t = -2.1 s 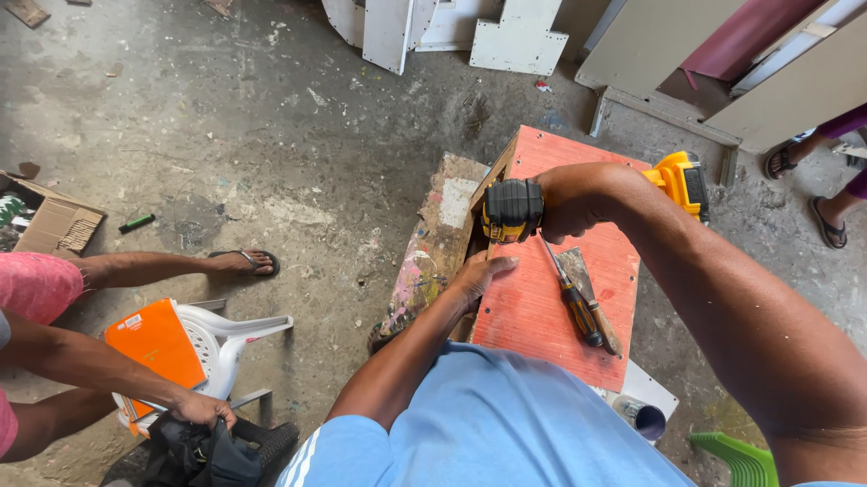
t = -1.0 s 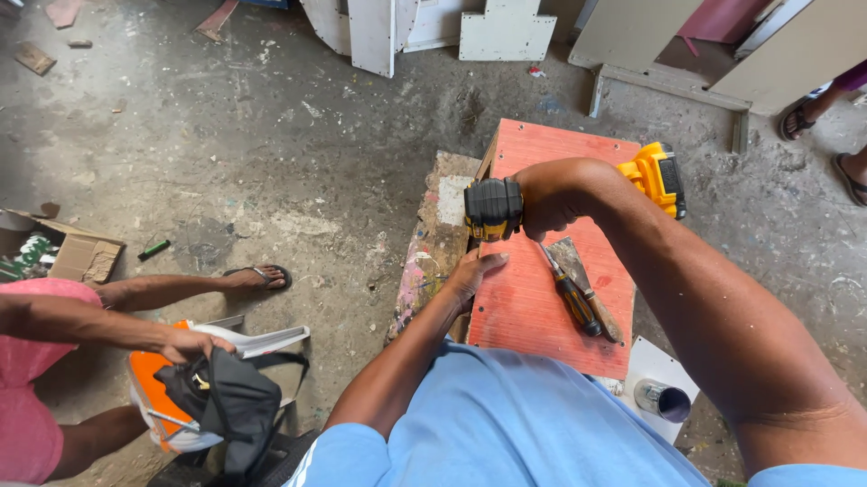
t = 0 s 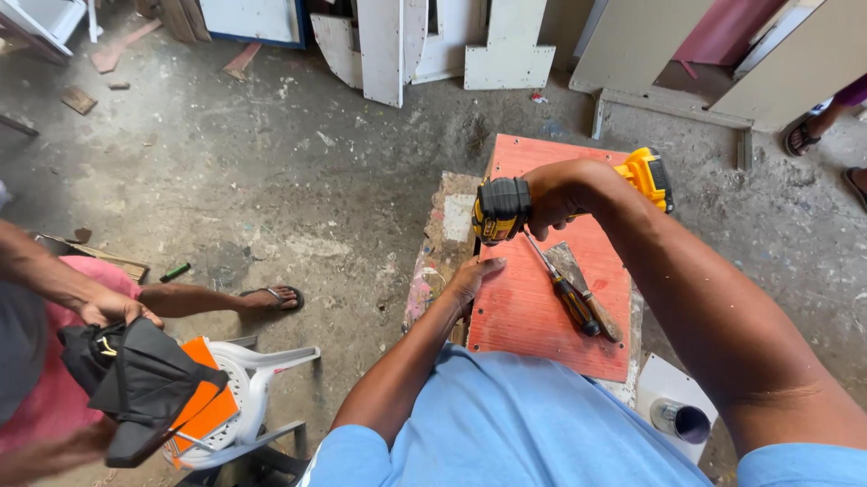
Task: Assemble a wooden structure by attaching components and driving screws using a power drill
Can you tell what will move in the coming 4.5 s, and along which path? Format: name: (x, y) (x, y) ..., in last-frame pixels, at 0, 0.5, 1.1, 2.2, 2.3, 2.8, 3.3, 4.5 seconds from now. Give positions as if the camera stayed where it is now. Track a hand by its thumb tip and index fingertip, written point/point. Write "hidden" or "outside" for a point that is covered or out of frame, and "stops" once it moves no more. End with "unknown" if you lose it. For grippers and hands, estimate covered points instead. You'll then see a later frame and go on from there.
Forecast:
yellow and black cordless drill: (545, 200) (546, 195) (683, 201) (650, 189) (648, 189) (638, 185) (592, 201) (592, 202)
screwdriver with black and yellow handle: (564, 287) (564, 287) (564, 287) (564, 287) (564, 287) (564, 287) (541, 289) (558, 332)
left hand: (508, 263)/(505, 257) (509, 259)/(507, 258) (488, 248)/(482, 256) (466, 285)/(453, 273) (460, 280)/(452, 268) (586, 317)/(615, 306) (561, 326)/(583, 314) (538, 323)/(547, 314)
right hand: (544, 234)/(527, 226) (535, 233)/(525, 224) (649, 213)/(656, 179) (604, 203)/(610, 209) (607, 201)/(617, 201) (623, 195)/(634, 159) (603, 215)/(578, 177) (619, 243)/(616, 199)

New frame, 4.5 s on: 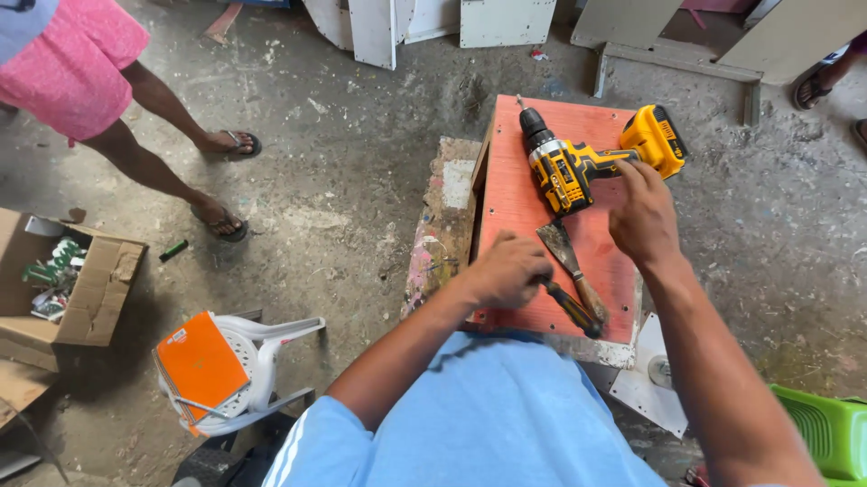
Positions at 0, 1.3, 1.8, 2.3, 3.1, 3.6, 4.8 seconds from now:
yellow and black cordless drill: (593, 162) (678, 259) (594, 273) (589, 264) (558, 272) (568, 295) (569, 296)
screwdriver with black and yellow handle: (558, 295) (580, 306) stops
left hand: (538, 287)/(547, 278) (521, 219)/(517, 167) (548, 260)/(554, 229) (542, 254)/(543, 218) (512, 249)/(506, 216) (526, 231)/(545, 222) (517, 222)/(538, 214)
right hand: (620, 204)/(618, 158) (652, 270)/(666, 234) (560, 291)/(575, 259) (558, 281)/(573, 255) (529, 298)/(531, 251) (533, 308)/(535, 294) (537, 312)/(534, 293)

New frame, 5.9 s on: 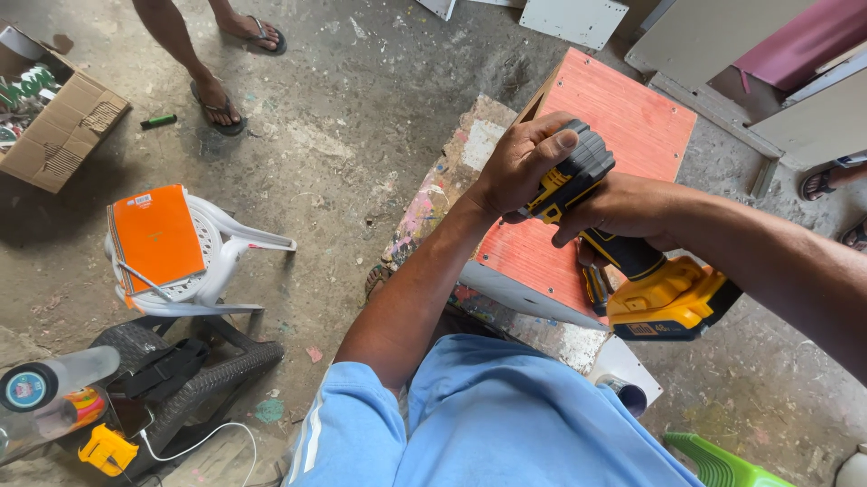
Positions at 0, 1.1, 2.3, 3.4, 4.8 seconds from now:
yellow and black cordless drill: (610, 227) (626, 218) (741, 141) (702, 143) (709, 145)
left hand: (571, 134)/(589, 141) (589, 146)/(596, 141) (489, 226)/(508, 215) (506, 225)/(507, 221) (486, 227)/(473, 229)
right hand: (557, 247)/(559, 228) (579, 242)/(572, 231) (704, 150)/(798, 79) (652, 181)/(661, 177) (603, 279)/(634, 243)

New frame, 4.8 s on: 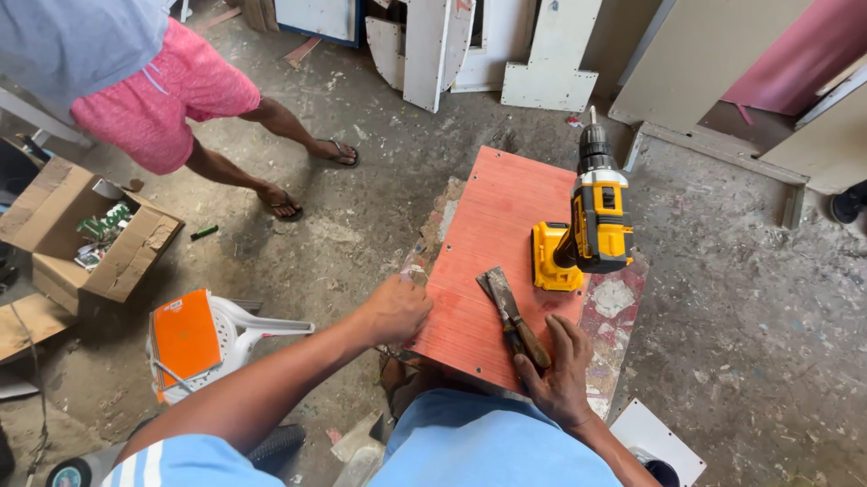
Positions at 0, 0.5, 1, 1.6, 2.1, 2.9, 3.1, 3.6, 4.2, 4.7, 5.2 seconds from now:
putty knife with wooden handle: (515, 318) (515, 318) (515, 318) (515, 318) (517, 315) (563, 329) (532, 348) (437, 349) (419, 350) (430, 348) (430, 299)
left hand: (425, 312)/(418, 313) (428, 307)/(427, 305) (426, 310)/(426, 307) (432, 296)/(422, 293) (507, 235)/(510, 237) (488, 335)/(495, 310) (449, 292)/(451, 284) (437, 304)/(446, 293) (479, 279)/(479, 292) (468, 276)/(470, 289) (465, 272)/(469, 288)
right hand: (521, 357)/(548, 319) (519, 354)/(545, 318) (521, 351)/(541, 319) (522, 351)/(541, 320) (517, 356)/(530, 327) (544, 367)/(558, 320) (548, 338)/(527, 340) (437, 306)/(444, 327) (424, 315)/(424, 334) (437, 317)/(430, 335) (461, 323)/(444, 309)

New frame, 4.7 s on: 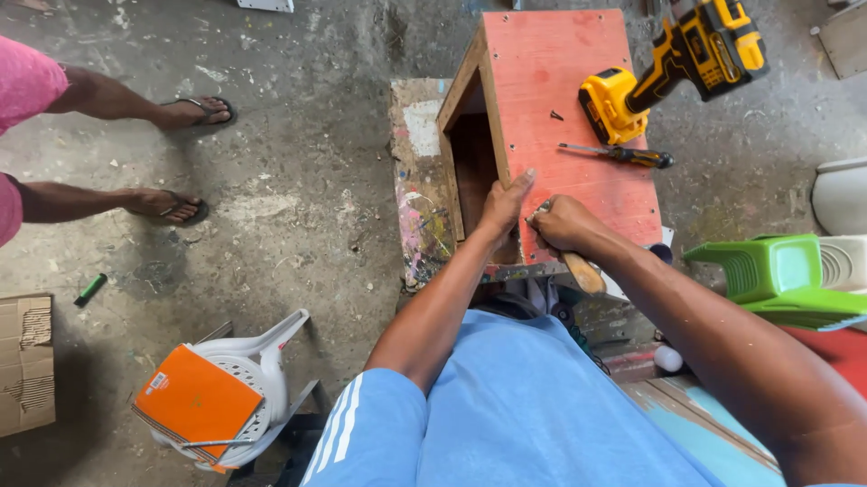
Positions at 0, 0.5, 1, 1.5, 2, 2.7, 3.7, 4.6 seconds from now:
putty knife with wooden handle: (568, 252) (528, 210) (573, 262) (571, 258) (559, 267) hidden (597, 192) (603, 234)
right hand: (536, 224)/(540, 243) (561, 216)/(530, 213) (530, 224)/(537, 217) (533, 218)/(538, 228) (534, 229)/(533, 237) (546, 221)/(515, 210) (541, 214)/(525, 223) (549, 239)/(541, 237)

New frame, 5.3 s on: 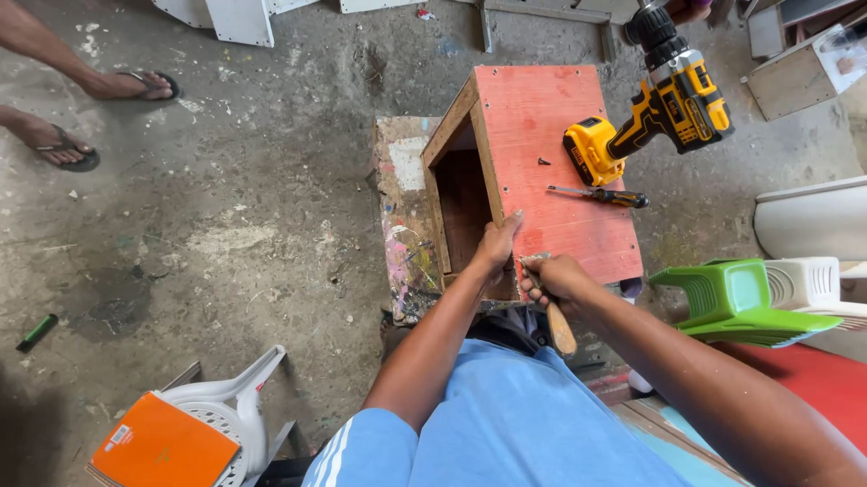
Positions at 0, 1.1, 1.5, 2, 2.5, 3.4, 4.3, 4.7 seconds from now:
yellow and black cordless drill: (650, 115) (650, 115) (650, 115) (643, 112) (768, 80) (683, 294) (686, 261) (682, 258)
putty knife with wooden handle: (550, 304) (591, 296) (564, 245) (582, 250) stops
small dark screw: (545, 162) (545, 162) (545, 162) (535, 170) (540, 194) (552, 252) (514, 239) (513, 239)
left hand: (530, 205)/(515, 222) (544, 259)/(499, 219) (493, 219)/(482, 202) (552, 175)/(544, 170) (549, 151)/(550, 149) (574, 252)/(575, 246) (532, 244)/(534, 245) (528, 245)/(530, 243)
right hand: (525, 262)/(521, 274) (569, 263)/(570, 266) (558, 241)/(559, 226) (606, 117)/(609, 117) (733, 87)/(736, 73) (660, 315)/(658, 290) (650, 279)/(644, 272) (644, 270)/(637, 262)

